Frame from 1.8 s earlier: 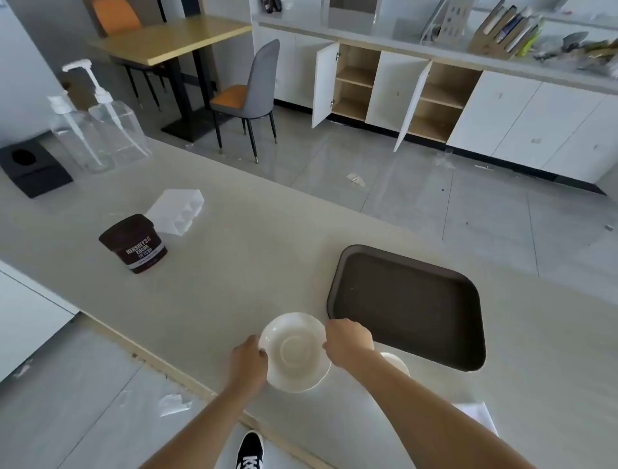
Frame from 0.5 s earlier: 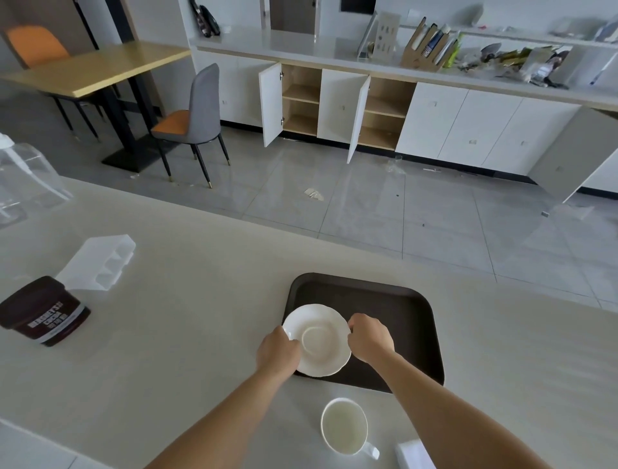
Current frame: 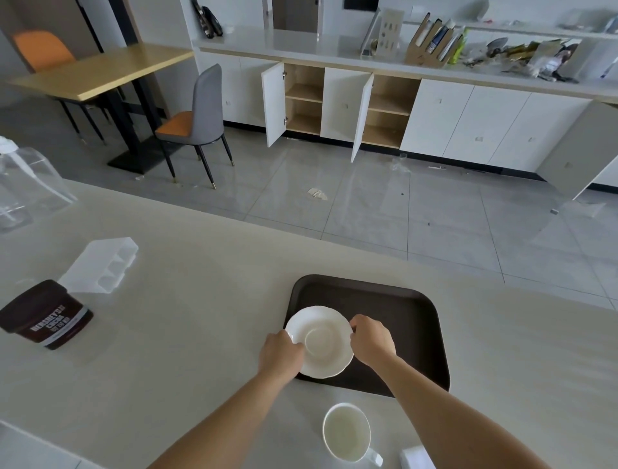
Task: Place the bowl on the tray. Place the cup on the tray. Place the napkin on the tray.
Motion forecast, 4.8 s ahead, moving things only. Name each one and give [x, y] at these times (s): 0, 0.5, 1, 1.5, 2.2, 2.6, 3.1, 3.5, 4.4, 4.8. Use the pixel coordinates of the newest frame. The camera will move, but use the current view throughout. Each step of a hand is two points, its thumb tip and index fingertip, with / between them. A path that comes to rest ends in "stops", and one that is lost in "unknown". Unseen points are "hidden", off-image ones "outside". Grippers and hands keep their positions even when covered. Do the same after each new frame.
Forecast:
white cup with handle: [347, 432] [347, 432] [347, 432] [347, 430] [380, 364] [378, 353] stops
folded white napkin: [416, 459] [416, 459] [416, 459] [416, 459] [416, 459] [416, 459] [416, 459] [416, 459] [450, 434] [445, 372]
left hand: [294, 346]/[291, 347] [272, 356]/[276, 357] [268, 392]/[259, 367] [268, 388]/[259, 361] [265, 390]/[258, 360] stops
right hand: [358, 336]/[351, 332] [362, 341]/[359, 336] [353, 436]/[358, 397] [371, 449]/[366, 435] [408, 370]/[402, 366] [405, 352]/[398, 350] [407, 349]/[404, 340] [442, 431]/[459, 417] [454, 412]/[465, 418] [459, 364]/[466, 369]

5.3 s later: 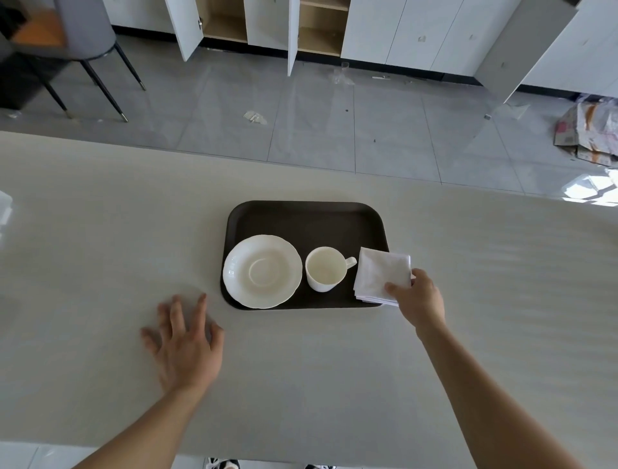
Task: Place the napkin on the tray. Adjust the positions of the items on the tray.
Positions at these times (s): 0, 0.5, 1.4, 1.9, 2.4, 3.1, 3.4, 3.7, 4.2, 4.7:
white shallow bowl: [262, 272] [262, 272] [262, 271] [266, 257] [266, 236] [263, 230] stops
folded white napkin: [382, 277] [369, 288] stops
right hand: [391, 284]/[407, 276] [359, 229]/[359, 226] [282, 242]/[283, 242] [289, 223]/[284, 228] [298, 211]/[291, 216] [301, 211]/[293, 214] [299, 210]/[291, 213] [300, 207]/[296, 210] [363, 262]/[347, 254] [349, 261]/[347, 263]

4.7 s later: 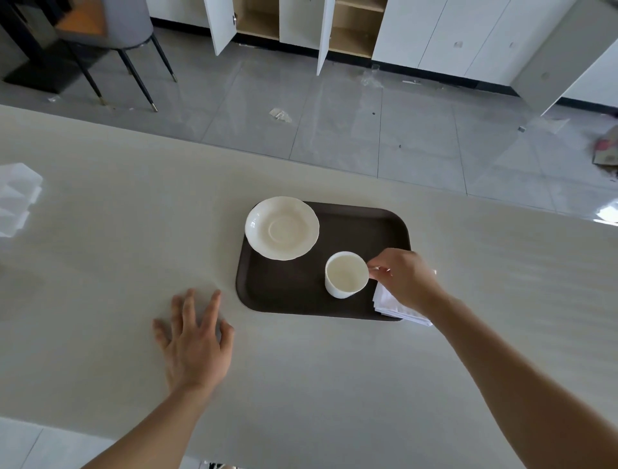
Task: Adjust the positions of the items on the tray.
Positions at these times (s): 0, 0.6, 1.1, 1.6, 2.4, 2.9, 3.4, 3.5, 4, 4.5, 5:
white cup with handle: [346, 275] [349, 231] [344, 227] stops
folded white napkin: [396, 304] [396, 304] [396, 304] [396, 304] [396, 304] [396, 304] [396, 304] [405, 291] [407, 288] [390, 268] [389, 249]
left hand: [218, 327]/[214, 297] [217, 327]/[214, 297] [218, 327]/[213, 298] [218, 327]/[213, 298] [218, 326]/[213, 297] [219, 327]/[214, 298] [280, 312]/[279, 298] [312, 306]/[310, 293] [390, 299]/[380, 307] [376, 285]/[370, 278] [388, 279]/[386, 262]
right hand: [371, 271]/[369, 272] [360, 245]/[361, 257] [339, 241]/[343, 257] [337, 242]/[342, 255] [335, 244]/[343, 254] [342, 251]/[350, 255] [437, 294]/[436, 298] [437, 297]/[439, 296] [428, 302]/[428, 304] [419, 278]/[415, 276] [412, 254]/[412, 248]

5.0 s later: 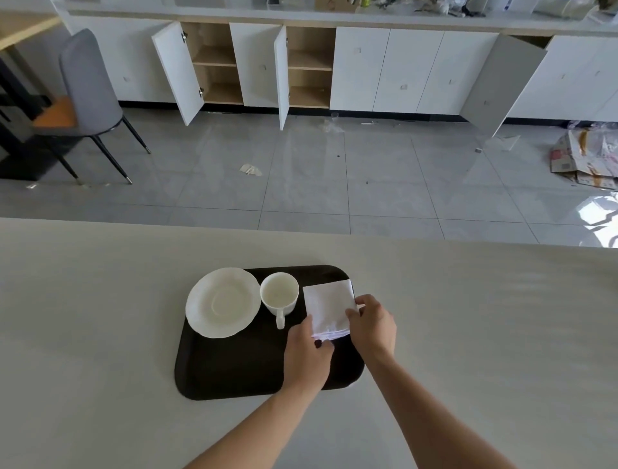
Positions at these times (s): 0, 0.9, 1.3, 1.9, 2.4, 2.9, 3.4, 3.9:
folded white napkin: [329, 308] [324, 301] [323, 299] stops
left hand: [328, 343]/[326, 324] [321, 382]/[314, 348] [324, 367]/[315, 329] [325, 364]/[319, 326] [326, 357]/[321, 319] [328, 356]/[322, 314] [328, 356]/[322, 317] [332, 354]/[327, 314]
right hand: [354, 311]/[354, 303] [347, 326]/[345, 309] [345, 321]/[344, 307] [335, 317]/[336, 295] [316, 314]/[298, 280] [340, 303]/[332, 281] [340, 313]/[340, 292] [338, 312]/[338, 294]

